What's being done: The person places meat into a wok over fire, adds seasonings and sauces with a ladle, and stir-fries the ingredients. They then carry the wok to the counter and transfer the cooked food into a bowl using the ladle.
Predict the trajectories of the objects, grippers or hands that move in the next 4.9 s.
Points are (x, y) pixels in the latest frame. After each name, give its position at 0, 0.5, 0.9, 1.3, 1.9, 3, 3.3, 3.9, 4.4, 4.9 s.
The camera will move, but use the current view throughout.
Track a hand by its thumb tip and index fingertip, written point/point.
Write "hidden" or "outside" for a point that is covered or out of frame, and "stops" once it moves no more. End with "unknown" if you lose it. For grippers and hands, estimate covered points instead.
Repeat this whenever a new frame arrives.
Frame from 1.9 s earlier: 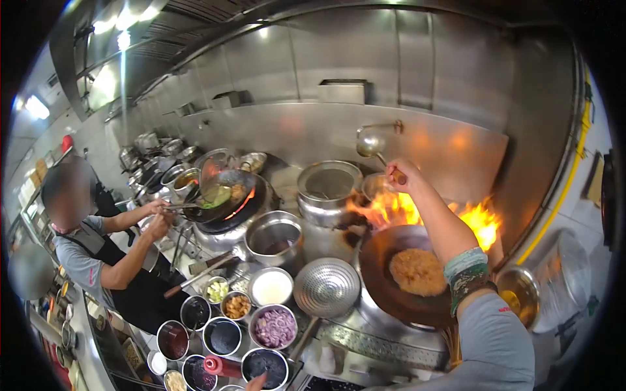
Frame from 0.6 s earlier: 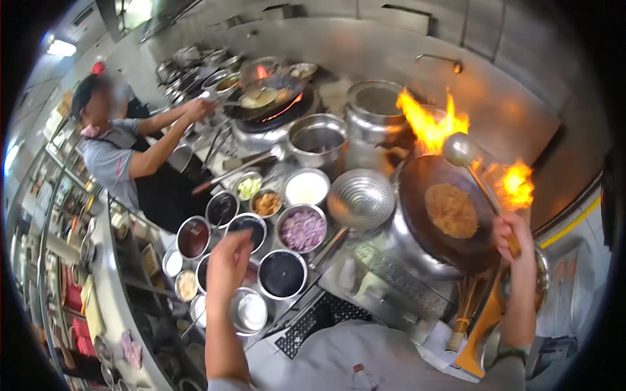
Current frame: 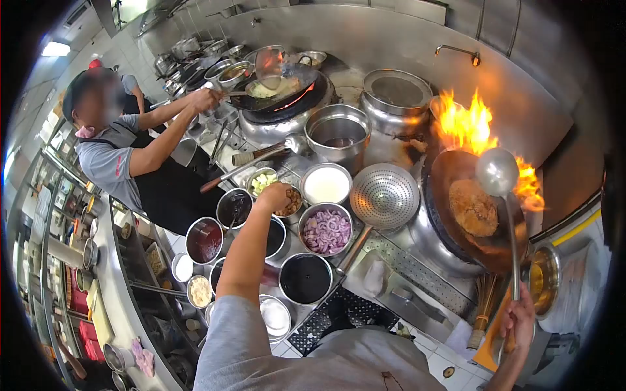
long steel ladle with wooden handle: (512, 230) (369, 207) (333, 207) (324, 200) (314, 194) (313, 202) (319, 207) (478, 247) (517, 241) (524, 247)
handful of pale green vegetable chunks: hidden hidden hidden hidden (287, 164) (295, 171) (298, 170) (435, 169) (478, 210) (478, 210)
left hand: (287, 200)/(290, 190) (287, 194)/(287, 191) (275, 167)/(274, 165) (272, 186)/(273, 179) (276, 159)/(276, 161) (291, 174)/(283, 171) (291, 177)/(284, 175) (420, 147)/(416, 143) (446, 256)/(443, 256) (477, 130)/(476, 135)
right hand: (513, 303)/(518, 279) (406, 285)/(402, 258) (372, 266)/(363, 247) (362, 265)/(357, 246) (344, 244)/(339, 230) (343, 256)/(336, 241) (351, 274)/(345, 253) (486, 313)/(480, 290) (516, 295)/(518, 276) (515, 314)/(520, 294)

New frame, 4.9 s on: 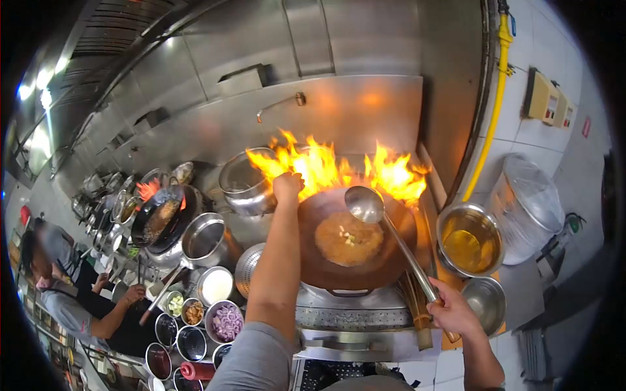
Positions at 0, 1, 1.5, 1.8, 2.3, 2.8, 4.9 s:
long steel ladle with wooden handle: (399, 244) (393, 241) (391, 235) (378, 254) (409, 247) (382, 249) hidden
left hand: (301, 176)/(302, 181) (360, 293)/(353, 293) (360, 296)/(353, 294) (359, 293)/(351, 293) (342, 329)/(336, 311) (336, 355)/(332, 338) unknown
right hand: (430, 307)/(428, 283) (426, 292)/(422, 268) (428, 277)/(418, 254) (442, 278)/(421, 263) (472, 292)/(457, 269) (412, 292)/(404, 270) unknown

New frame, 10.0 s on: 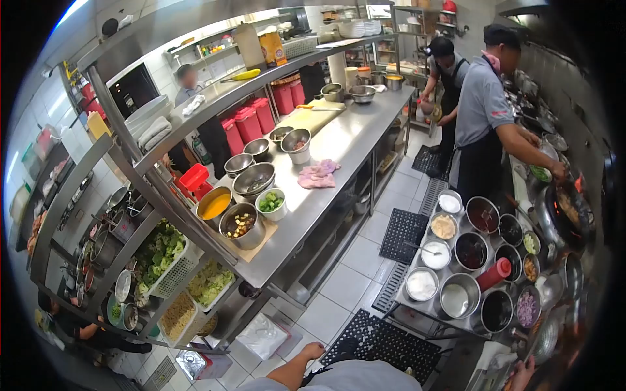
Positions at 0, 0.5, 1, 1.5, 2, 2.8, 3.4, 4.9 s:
left hand: (326, 351)/(323, 350) (328, 349)/(325, 348) (344, 348)/(339, 350) (369, 341)/(364, 342) (374, 340)/(368, 341) (408, 362)/(410, 357) (535, 266)/(535, 266) unknown

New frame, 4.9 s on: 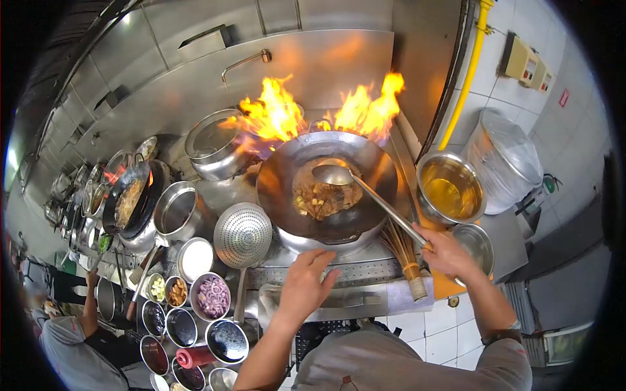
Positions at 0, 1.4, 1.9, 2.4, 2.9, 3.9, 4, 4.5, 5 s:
long steel ladle with wooden handle: (377, 198) (385, 211) (386, 214) (383, 208) (401, 207) (415, 215) (420, 215) (425, 231) (493, 238)
large black wok: (327, 188) (329, 202) (329, 201) (327, 202) (327, 187) stops
gray folded cloth: (269, 304) (269, 304) (269, 304) (269, 304) (269, 304) (334, 315) (298, 302) (307, 285) (287, 295)
left hand: (335, 272)/(330, 256) (355, 261)/(347, 264) (346, 266)/(340, 267) (345, 280)/(339, 279) (278, 287)/(257, 278) (335, 311)/(332, 310) (310, 300)/(306, 297) (317, 286)/(317, 278) (269, 278)/(289, 269)
right hand: (428, 253)/(419, 224) (449, 234)/(435, 218) (452, 242)/(439, 224) (434, 247)/(424, 227) (427, 269)/(429, 244) (446, 268)/(442, 246) (449, 270)/(446, 248) (446, 290)/(446, 267) (489, 288)/(501, 265)

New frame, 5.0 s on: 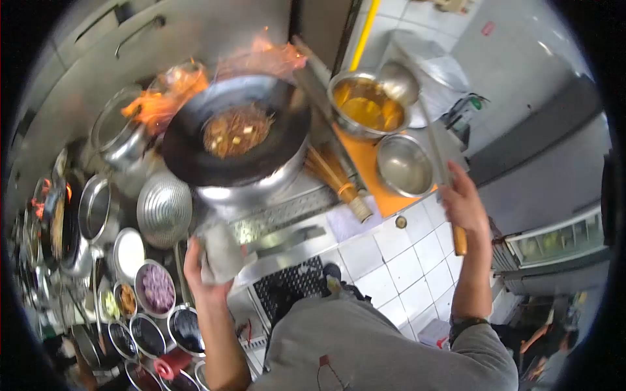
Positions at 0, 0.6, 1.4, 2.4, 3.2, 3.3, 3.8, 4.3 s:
long steel ladle with wooden handle: (428, 137) (415, 123) (276, 119) (299, 149) (324, 117) (322, 113) (311, 178) (240, 305)
large black wok: (236, 132) (236, 132) (234, 131) (244, 142) (232, 128) (234, 120) (246, 173) (185, 301)
gray folded cloth: (221, 254) (233, 215) (248, 197) (249, 215) (251, 227) (250, 228) (262, 277) outside
sliced meat in brown sauce: (237, 132) (237, 132) (237, 132) (241, 145) (221, 131) (216, 114) (237, 171) (165, 295)
left hand: (196, 241)/(215, 225) (201, 206)/(229, 199) (226, 177)/(243, 179) (251, 199)/(252, 197) (259, 212)/(256, 199) (263, 215)/(250, 199) (264, 260)/(264, 248) (292, 390)/(287, 382)
right hand: (441, 187)/(446, 164) (427, 171)/(428, 151) (324, 152)/(309, 134) (386, 166)/(358, 148) (367, 168)/(356, 140) (354, 166)/(345, 135) (367, 192)/(353, 187) (358, 275)/(305, 270)

